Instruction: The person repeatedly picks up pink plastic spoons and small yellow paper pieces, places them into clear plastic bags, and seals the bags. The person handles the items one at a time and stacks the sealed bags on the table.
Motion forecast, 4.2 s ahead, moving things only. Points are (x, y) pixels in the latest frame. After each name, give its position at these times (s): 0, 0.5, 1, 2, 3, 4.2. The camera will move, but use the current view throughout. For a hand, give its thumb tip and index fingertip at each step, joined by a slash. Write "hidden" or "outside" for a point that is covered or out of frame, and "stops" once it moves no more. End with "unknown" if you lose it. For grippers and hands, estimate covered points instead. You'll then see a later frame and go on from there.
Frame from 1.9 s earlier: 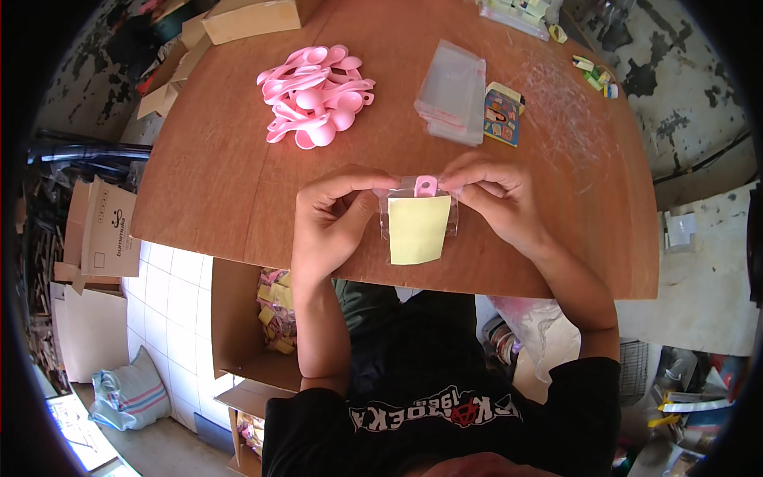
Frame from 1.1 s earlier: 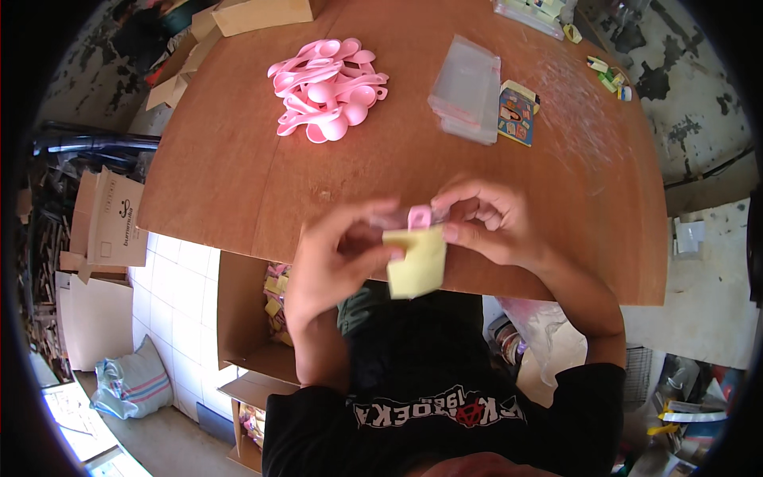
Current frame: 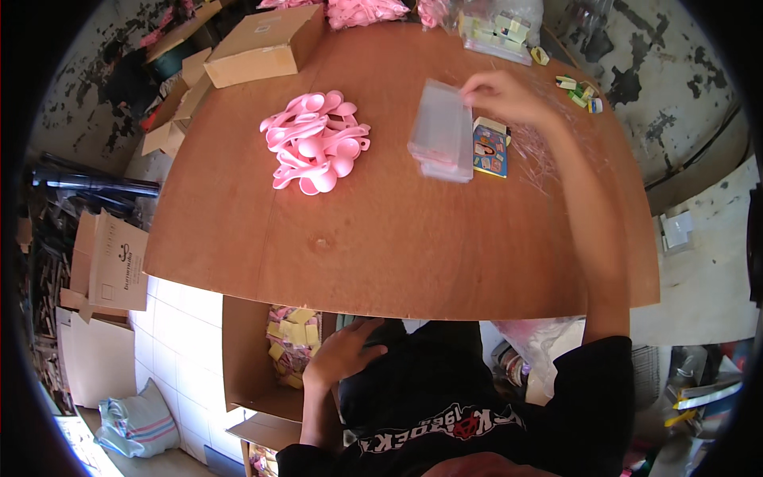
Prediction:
clear plastic bag: hidden hidden hidden (440, 127) (441, 125) (449, 150)
left hand: (384, 350)/(380, 319) (398, 354)/(394, 324) (424, 381)/(434, 344) (423, 241)/(428, 221) (402, 170)/(409, 149) (427, 197)/(426, 180)
right hand: (473, 97)/(467, 98) (525, 108)/(522, 97) (448, 144)/(446, 144) (448, 143)/(444, 143) (442, 145)/(441, 148) (481, 172)/(476, 156)

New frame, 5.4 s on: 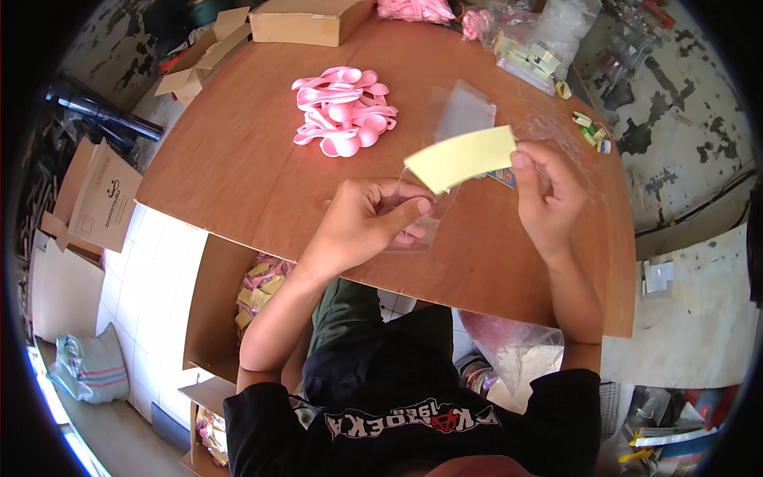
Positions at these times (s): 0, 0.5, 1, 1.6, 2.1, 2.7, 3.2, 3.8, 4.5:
clear plastic bag: (415, 218) (439, 225) (432, 235) (360, 213) (356, 211) (395, 213) (403, 217) (397, 227) (400, 245)
yellow paper piece: (461, 157) (441, 227) (401, 234) (357, 243) (355, 242) (389, 240) (395, 245) (397, 255) (394, 276)
pink plastic spoon: hidden hidden hidden (350, 90) (370, 72) (445, 145) (424, 174) (406, 204) (408, 242)
left hand: (427, 203)/(431, 206) (447, 235)/(442, 234) (446, 250)/(445, 215) (363, 225)/(356, 182) (367, 220)/(353, 177) (409, 221)/(395, 165) (416, 227)/(400, 172) (395, 196)/(404, 174) (409, 223)/(411, 219)
right hand: (516, 156)/(513, 149) (482, 210)/(477, 199) (457, 251)/(442, 240) (368, 98)/(364, 89) (398, 63)/(393, 55) (487, 109)/(486, 90) (455, 131)/(453, 115) (418, 165)/(420, 153) (412, 207)/(411, 194)

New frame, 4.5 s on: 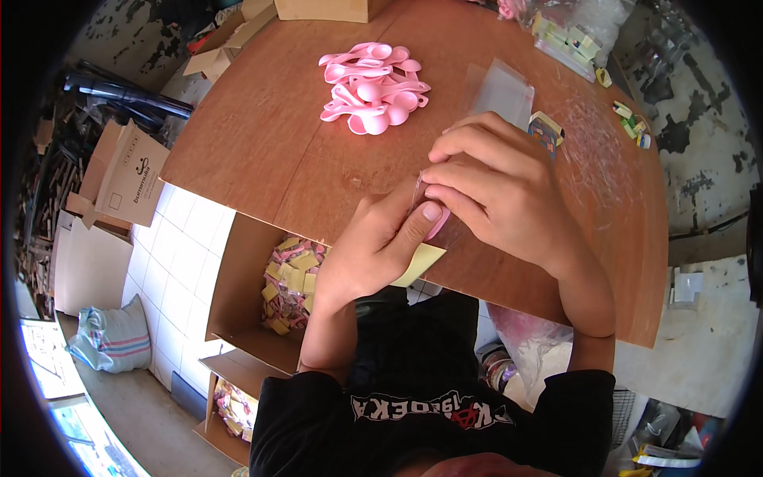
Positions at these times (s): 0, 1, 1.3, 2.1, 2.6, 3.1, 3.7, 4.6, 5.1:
clear plastic bag: (427, 230) (431, 243) (436, 238) (488, 257) (463, 236) (459, 242) (446, 219) (444, 202) (479, 159)
yellow paper piece: (418, 262) (419, 274) (438, 263) (467, 285) (444, 268) (443, 271) (440, 248) (440, 225) (473, 186)
pink plastic spoon: (435, 227) (439, 254) (447, 253) (478, 275) (462, 251) (461, 256) (465, 225) (464, 194) (500, 172)
left hand: (438, 206)/(440, 203) (430, 221)/(438, 210) (437, 242)/(433, 228) (457, 259)/(502, 229) (438, 222)/(466, 191) (441, 220)/(467, 193) (434, 202)/(444, 138) (442, 198)/(437, 156) (455, 193)/(441, 139)
right hand: (441, 189)/(441, 176) (448, 206)/(454, 197) (461, 214)/(459, 204) (644, 156)/(634, 148) (465, 391)/(451, 377) (428, 399)/(424, 389) (464, 202)/(470, 191) (472, 189)/(466, 183) (504, 173)/(505, 163)

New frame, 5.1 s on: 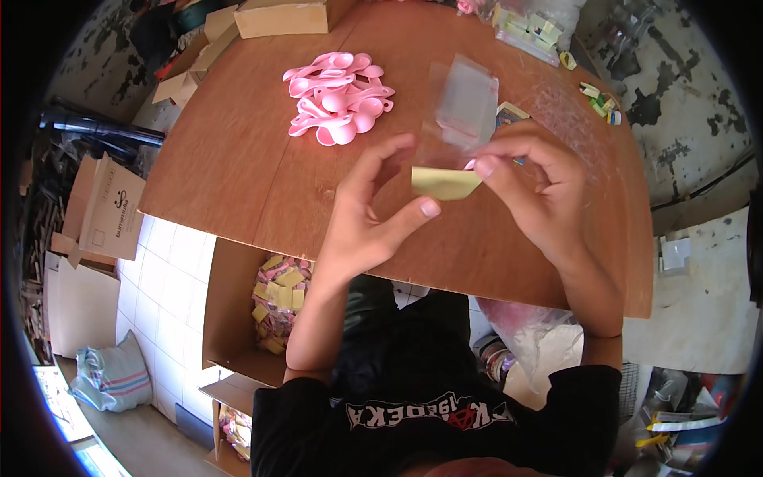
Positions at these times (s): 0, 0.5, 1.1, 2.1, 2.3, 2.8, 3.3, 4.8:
clear plastic bag: (448, 155) (435, 175) (426, 181) (430, 169) (417, 172) (429, 185) (412, 199) (404, 216)
yellow paper piece: (445, 182) (425, 204) (416, 206) (423, 205) (414, 204) (426, 204) (410, 215) (401, 232)
pink plastic spoon: (470, 166) (451, 177) (452, 180) (447, 176) (430, 174) (441, 179) (427, 181) (415, 194)
left hand: (428, 192)/(409, 140) (433, 201)/(429, 192) (436, 200)/(432, 184) (417, 155)/(432, 141) (408, 153)/(418, 131) (429, 186)/(426, 155) (401, 170)/(408, 155) (366, 187)/(381, 179)
right hand: (474, 166)/(474, 155) (462, 174)/(463, 145) (444, 192)/(439, 180) (447, 186)/(435, 176) (445, 174)/(432, 163) (453, 167)/(443, 152) (440, 167)/(430, 158) (440, 183)/(427, 181)

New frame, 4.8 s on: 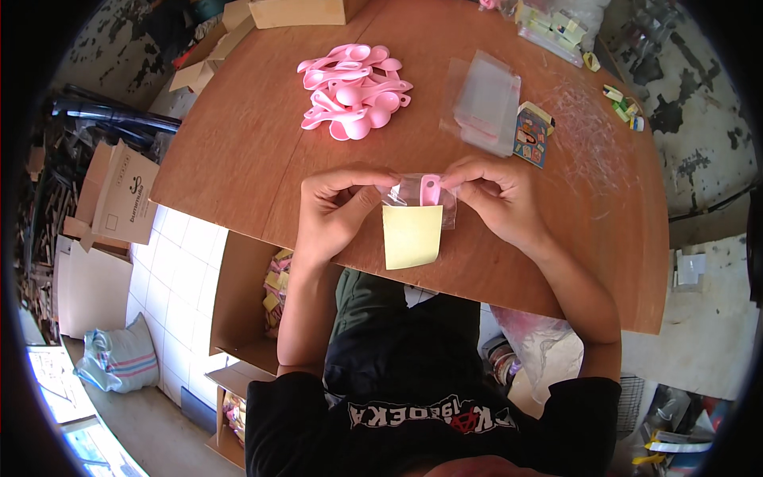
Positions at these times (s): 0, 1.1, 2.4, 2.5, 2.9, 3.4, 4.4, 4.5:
clear plastic bag: (416, 219) (324, 318) hidden hidden hidden hidden hidden hidden
yellow paper piece: (412, 236) (324, 325) hidden hidden hidden hidden hidden hidden
pink plastic spoon: (429, 197) (331, 298) hidden hidden hidden hidden hidden hidden
clear plastic bag: hidden hidden (400, 193) (402, 192) (401, 189) (425, 201) (432, 219) (436, 225)
yellow paper piece: hidden hidden hidden hidden (593, 110) (473, 156) (427, 228) (433, 242)
left hand: (378, 187)/(393, 180) (311, 307)/(316, 284) (396, 188)/(393, 169) (399, 190)/(396, 169) (398, 184)/(390, 154) (428, 198)/(422, 157) (446, 218)/(445, 180) (448, 222)/(448, 186)
right hand: (456, 186)/(442, 184) (450, 180)/(450, 158) (532, 156)/(532, 145) (537, 157)/(536, 146) (621, 123)/(620, 117) (527, 139)/(527, 133) (465, 214)/(453, 202) (466, 229)/(451, 217)

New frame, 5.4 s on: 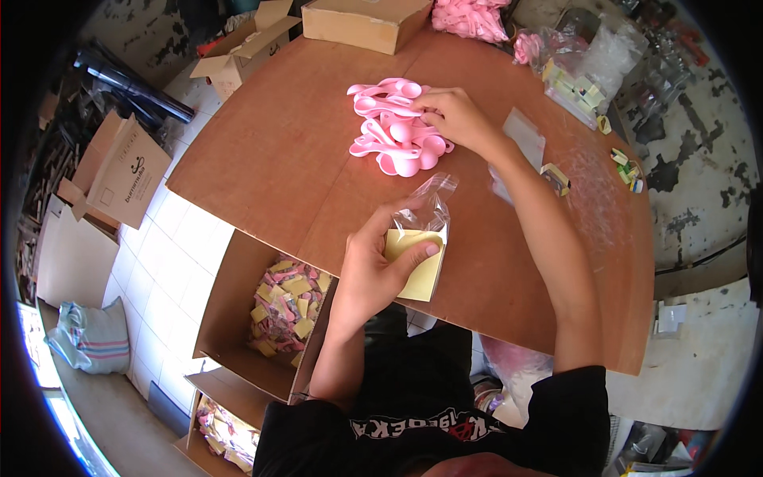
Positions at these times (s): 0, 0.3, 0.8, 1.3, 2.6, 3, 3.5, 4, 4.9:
clear plastic bag: (420, 236) (418, 230) (458, 238) (473, 241) (498, 262) (531, 302) (513, 252) (537, 244) (482, 262)
yellow paper piece: (414, 264) (410, 257) (451, 257) (459, 271) hidden (498, 324) (494, 278) (515, 261) (478, 280)
pink plastic spoon: (393, 109) (425, 84) (517, 186) (514, 218) (502, 277) (523, 319) (515, 264) (536, 254) (500, 251)
left hand: (430, 245)/(417, 207) (432, 239)/(417, 201) (473, 242)/(455, 189) (486, 254)/(471, 194) (482, 257)/(490, 233) (504, 294)/(528, 264) (485, 238)/(486, 201) (512, 258)/(500, 192) (477, 240)/(482, 219)
right hand: (424, 111)/(412, 101) (469, 93)/(463, 88) (565, 153)/(555, 140) (543, 187)/(535, 177) (522, 228)/(524, 225) (559, 266)/(568, 262) (604, 200)/(604, 189) (554, 230)/(556, 220) (504, 244)/(495, 232)

